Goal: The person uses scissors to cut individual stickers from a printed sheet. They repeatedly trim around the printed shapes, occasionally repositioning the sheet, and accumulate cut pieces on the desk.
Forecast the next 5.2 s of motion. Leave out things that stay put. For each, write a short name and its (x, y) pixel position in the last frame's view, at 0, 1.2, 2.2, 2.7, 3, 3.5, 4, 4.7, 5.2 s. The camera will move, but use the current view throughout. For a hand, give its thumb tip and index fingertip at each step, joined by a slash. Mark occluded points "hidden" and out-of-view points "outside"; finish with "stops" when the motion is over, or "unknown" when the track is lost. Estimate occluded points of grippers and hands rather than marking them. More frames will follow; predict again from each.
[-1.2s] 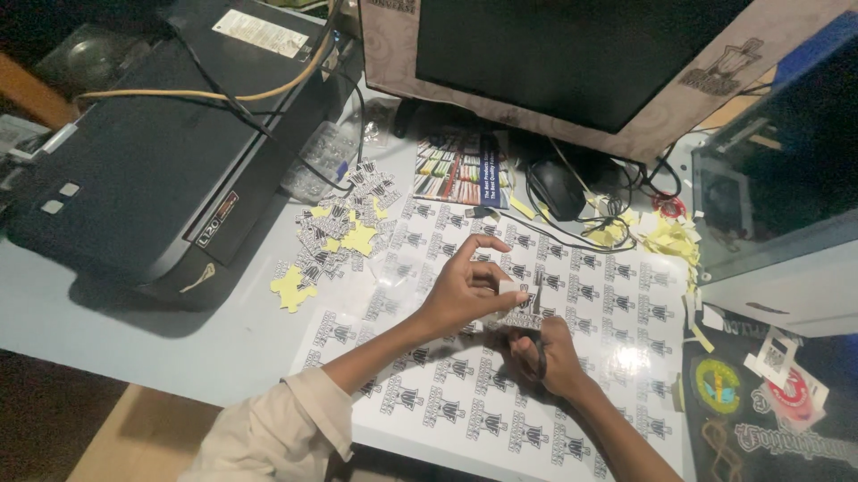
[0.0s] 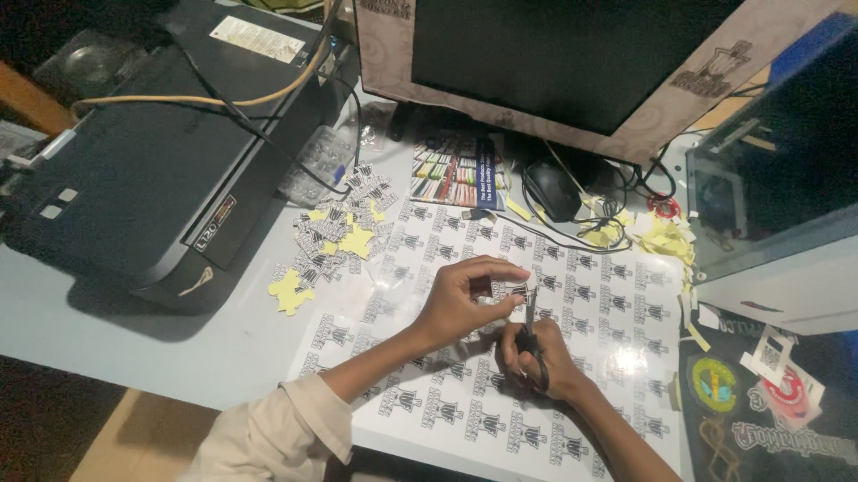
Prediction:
small printed sticker piece: (511, 293) (512, 296) (510, 292) (509, 290) (508, 290) (513, 288) (522, 312) (524, 310) (529, 310)
left hand: (520, 299)/(525, 277) (522, 301)/(528, 278) (522, 300)/(525, 274) (522, 300)/(525, 272) (521, 300)/(523, 272) (516, 293)/(509, 276) (515, 302)/(505, 269) stops
right hand: (520, 356)/(508, 367) (520, 354)/(510, 366) (509, 349)/(504, 360) (505, 343)/(504, 358) (504, 343)/(506, 359) (510, 339)/(508, 357) (519, 349)/(508, 365) (527, 345)/(519, 364) (527, 338)/(515, 355)

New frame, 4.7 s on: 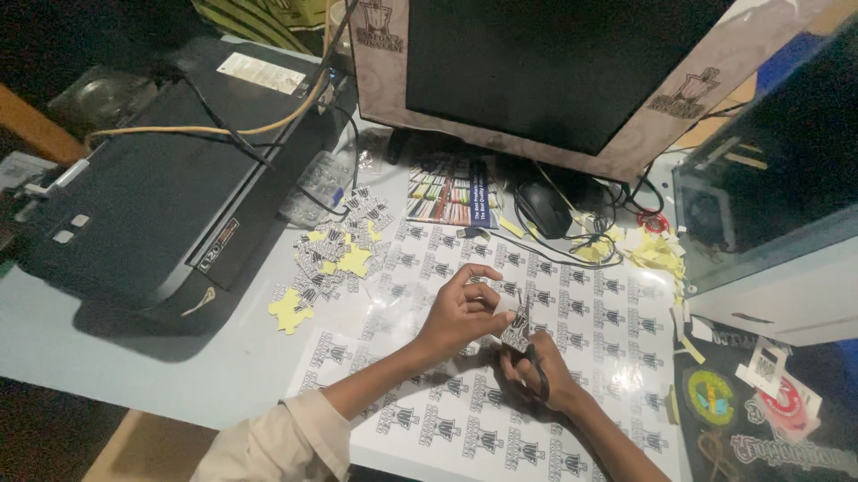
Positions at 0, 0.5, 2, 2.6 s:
black-handled scissors: (528, 341) (530, 341) (533, 338) (589, 302)
small printed sticker piece: (516, 329) (521, 329) (517, 325) (482, 272)
left hand: (512, 316)/(499, 283) (514, 316)/(500, 287) (514, 311)/(494, 273) (472, 267)/(469, 254)
right hand: (520, 363)/(514, 383) (520, 356)/(510, 374) (516, 356)/(510, 374) (555, 308)/(582, 286)

